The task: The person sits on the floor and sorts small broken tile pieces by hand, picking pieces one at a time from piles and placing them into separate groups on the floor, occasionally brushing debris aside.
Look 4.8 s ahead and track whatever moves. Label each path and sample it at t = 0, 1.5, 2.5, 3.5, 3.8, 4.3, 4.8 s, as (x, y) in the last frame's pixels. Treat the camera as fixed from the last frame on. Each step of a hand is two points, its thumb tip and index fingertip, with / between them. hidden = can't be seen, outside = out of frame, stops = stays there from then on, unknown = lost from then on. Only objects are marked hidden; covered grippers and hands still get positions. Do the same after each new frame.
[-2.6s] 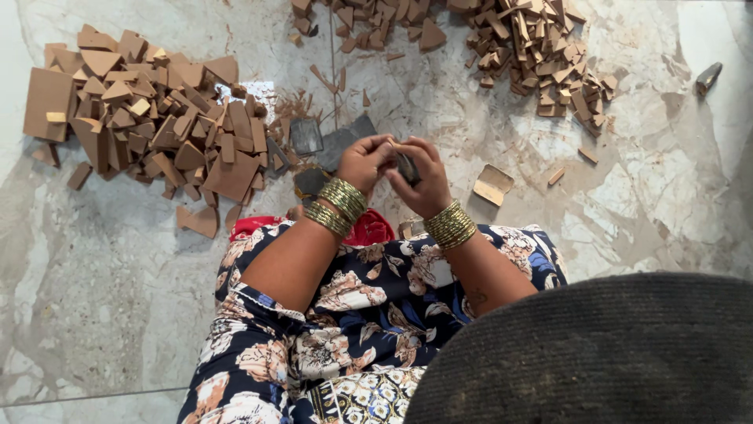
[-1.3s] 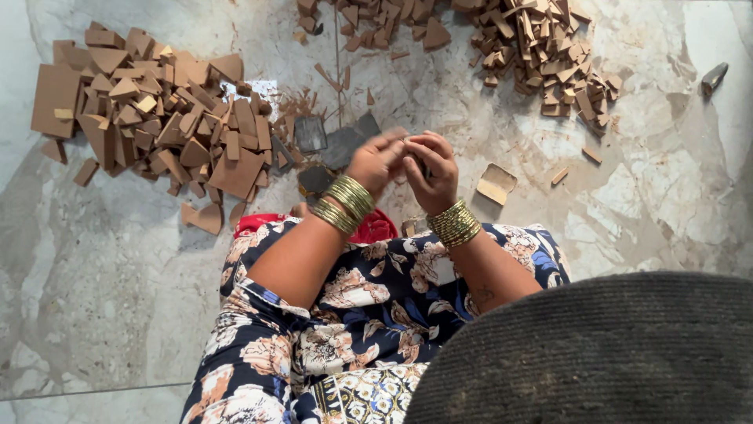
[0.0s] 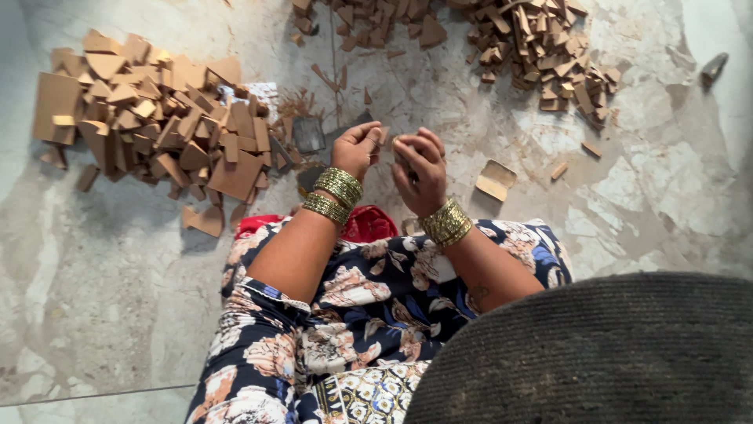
folded dark sandpaper: (411, 172) hidden (405, 141) (436, 130) (450, 127) (429, 142) (422, 137)
flat grey sandpaper sheet: (346, 134) (346, 134) (346, 134) (346, 134) (350, 136) (343, 148) (337, 158)
left hand: (376, 130)/(381, 126) (384, 140)/(392, 145) (381, 136)/(389, 142) (361, 126)/(361, 120) (384, 163)/(386, 157) (380, 163)/(387, 147) (391, 133)/(390, 123)
right hand: (397, 164)/(397, 145) (399, 165)/(391, 145) (405, 150)/(403, 133) (434, 133)/(434, 120) (447, 129)/(450, 114) (423, 143)/(429, 127) (414, 138)/(419, 121)

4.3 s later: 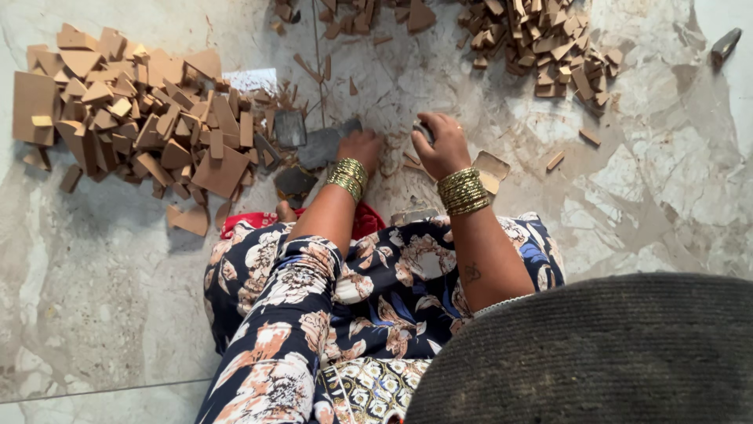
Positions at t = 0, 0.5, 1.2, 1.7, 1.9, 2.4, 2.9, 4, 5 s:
folded dark sandpaper: (422, 132) (414, 128) (400, 131) (389, 139) (395, 131) (411, 124) (422, 119) (410, 126) (441, 146)
small brown tile sliver: hidden (376, 123) (385, 127) (385, 130) (386, 133) (403, 142) (421, 143) (403, 146) hidden
left hand: (375, 154)/(381, 137) (384, 123)/(383, 112) (385, 134)/(390, 130) (388, 130)/(387, 121) (394, 137)/(396, 127) (411, 147)/(408, 139) (420, 143)/(428, 144) (407, 149)/(410, 144) (271, 101)/(279, 104)
right hand: (416, 133)/(422, 116) (406, 129)/(411, 111) (407, 124)/(404, 108) (397, 128)/(393, 109) (396, 128)/(389, 130) (416, 120)/(408, 118) (440, 110)/(420, 111) (418, 115)/(417, 104) (430, 163)/(445, 139)

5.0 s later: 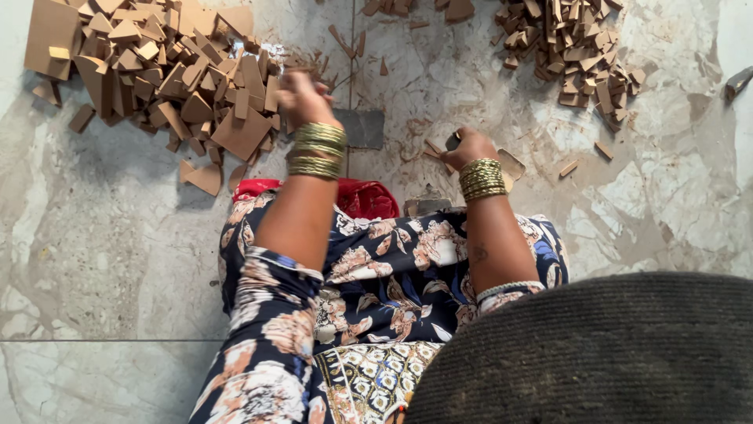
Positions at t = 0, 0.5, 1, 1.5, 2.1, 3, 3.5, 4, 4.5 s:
folded dark sandpaper: (453, 141) (431, 136) (441, 123) (439, 128) (451, 120) (421, 142) (420, 136) (420, 130) (433, 134)
long tapered brown tile sliver: hidden (415, 126) (416, 122) (416, 120) (404, 107) hidden hidden hidden (418, 125)
left hand: (293, 70)/(301, 74) (412, 121)/(399, 130) (405, 124)/(405, 141) (405, 123)/(397, 137) (400, 120)/(403, 132) (409, 131)/(404, 125) (405, 130)/(397, 125) (403, 120)/(397, 119) (421, 118)/(416, 136)
right hand: (440, 157)/(458, 135) (428, 145)/(432, 127) (429, 130)/(437, 105) (442, 123)/(444, 89) (448, 120)/(456, 81) (419, 138)/(415, 126) (402, 151)/(404, 142) (410, 124)/(408, 112) (428, 137)/(425, 123)

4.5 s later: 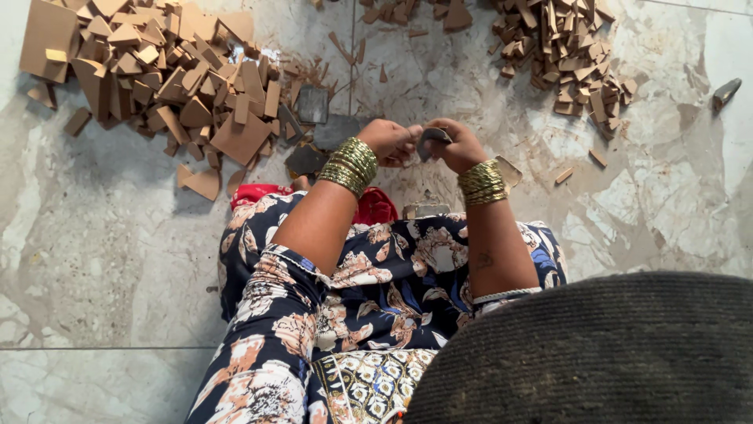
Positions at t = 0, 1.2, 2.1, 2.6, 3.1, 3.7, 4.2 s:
folded dark sandpaper: (431, 140) (446, 120) (395, 143) (421, 120) (422, 128) (420, 113) (405, 123)
long tapered brown tile sliver: (415, 132) (425, 130) (385, 92) (396, 97) hidden hidden (401, 108)
left hand: (419, 125)/(413, 142) (415, 140)/(422, 144) (388, 104)/(394, 104) (393, 107)/(394, 113) (420, 149)/(423, 153) (409, 139)/(407, 137) (395, 119)/(394, 116)
right hand: (426, 144)/(422, 130) (461, 108)/(452, 100) (388, 144)/(395, 118) (408, 125)/(419, 97) (432, 103)/(453, 94) (414, 108)/(408, 103) (400, 118)/(394, 109)

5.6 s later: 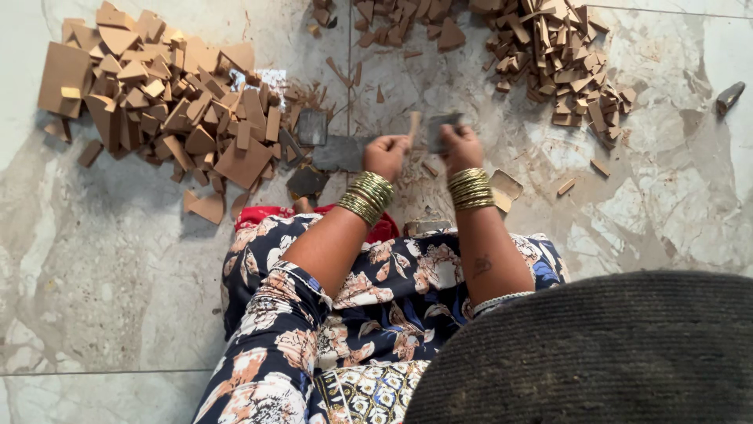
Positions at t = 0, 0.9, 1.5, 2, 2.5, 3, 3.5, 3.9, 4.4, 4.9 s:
folded dark sandpaper: (442, 131) (460, 128) hidden hidden (427, 158) (419, 157) (425, 149) (431, 143) (422, 163) (406, 174)
long tapered brown tile sliver: (413, 126) (435, 142) hidden hidden hidden hidden hidden hidden hidden hidden
thin brown tile sliver: (429, 170) (429, 170) (429, 170) (406, 166) (409, 161) (413, 160) (417, 160) (421, 159) hidden hidden
left hand: (408, 138)/(410, 137) (422, 148)/(425, 148) (326, 93)/(315, 87) (405, 166)/(391, 166) (408, 166)/(404, 171) (423, 173)/(420, 172) (414, 160)/(422, 161) (425, 151)/(426, 162) (322, 91)/(333, 92) (370, 113)/(354, 85)
right hand: (442, 118)/(443, 111) (466, 112)/(473, 104) (439, 168)/(443, 164) (413, 168)/(412, 164) (417, 158)/(417, 154) (422, 137)/(419, 140) (411, 141)/(410, 146) (437, 127)/(435, 130) (423, 136)/(420, 144) (399, 174)/(403, 175)

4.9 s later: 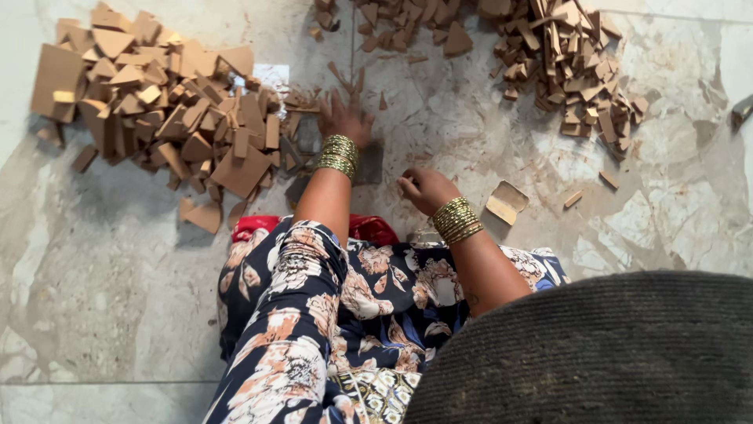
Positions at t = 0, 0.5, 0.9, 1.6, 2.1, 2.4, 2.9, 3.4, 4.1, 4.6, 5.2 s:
folded dark sandpaper: (408, 179) (405, 193) hidden hidden hidden hidden hidden (427, 169) hidden hidden (472, 145)
long pointed brown tile sliver: (340, 77) (372, 98) (397, 115) hidden hidden hidden hidden (410, 179) (418, 154) (395, 151) hidden
left hand: (373, 116)/(357, 87) (392, 115)/(387, 107) (392, 118)/(393, 102) (394, 169)/(402, 164) (399, 153)/(404, 145) (408, 149)/(411, 144) (405, 145)/(405, 141) (412, 174)/(406, 173) (411, 148)/(417, 156) (390, 123)/(401, 134) (397, 136)/(395, 127)
right hand: (402, 179)/(406, 180) (394, 198)/(400, 188) (395, 188)/(400, 177) (394, 155)/(386, 159) (397, 192)/(413, 191) (398, 210)/(407, 201) (394, 211)/(405, 199) (414, 178)/(424, 170) (462, 115)/(447, 143) (437, 127)/(435, 153) (526, 122)/(484, 116)

